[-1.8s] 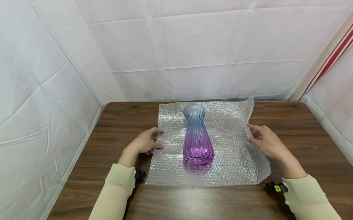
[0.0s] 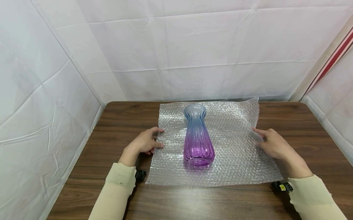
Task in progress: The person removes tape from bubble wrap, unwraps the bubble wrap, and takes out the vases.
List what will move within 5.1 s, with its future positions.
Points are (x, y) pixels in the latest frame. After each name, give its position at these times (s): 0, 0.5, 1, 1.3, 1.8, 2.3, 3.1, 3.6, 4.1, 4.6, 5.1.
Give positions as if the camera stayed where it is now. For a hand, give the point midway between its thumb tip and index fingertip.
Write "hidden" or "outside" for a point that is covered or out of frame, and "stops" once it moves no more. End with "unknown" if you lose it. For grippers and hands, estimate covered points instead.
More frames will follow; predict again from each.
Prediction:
left hand: (166, 137) (166, 137) (167, 137) (166, 137) (166, 137) (167, 137) (166, 137) (161, 132) (161, 121) (166, 119) (171, 120)
right hand: (253, 134) (255, 135) (257, 135) (257, 135) (257, 135) (257, 135) (257, 135) (262, 133) (256, 125) (252, 122) (244, 120)

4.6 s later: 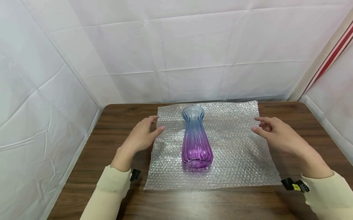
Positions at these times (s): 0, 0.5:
right hand: (251, 123) (243, 120)

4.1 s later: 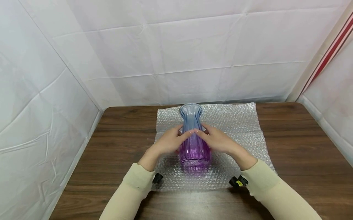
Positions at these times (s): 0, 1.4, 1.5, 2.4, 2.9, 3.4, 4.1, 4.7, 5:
blue and purple glass vase: (194, 137) (178, 129) (178, 129) (169, 123) (164, 119) (156, 114) (146, 110) (141, 110) (137, 110)
left hand: (191, 126) (176, 124) (175, 124) (169, 121) (164, 119) (158, 117) (148, 113) (143, 113) (139, 112)
right hand: (198, 125) (182, 121) (181, 121) (174, 118) (169, 116) (163, 112) (155, 108) (152, 108) (150, 111)

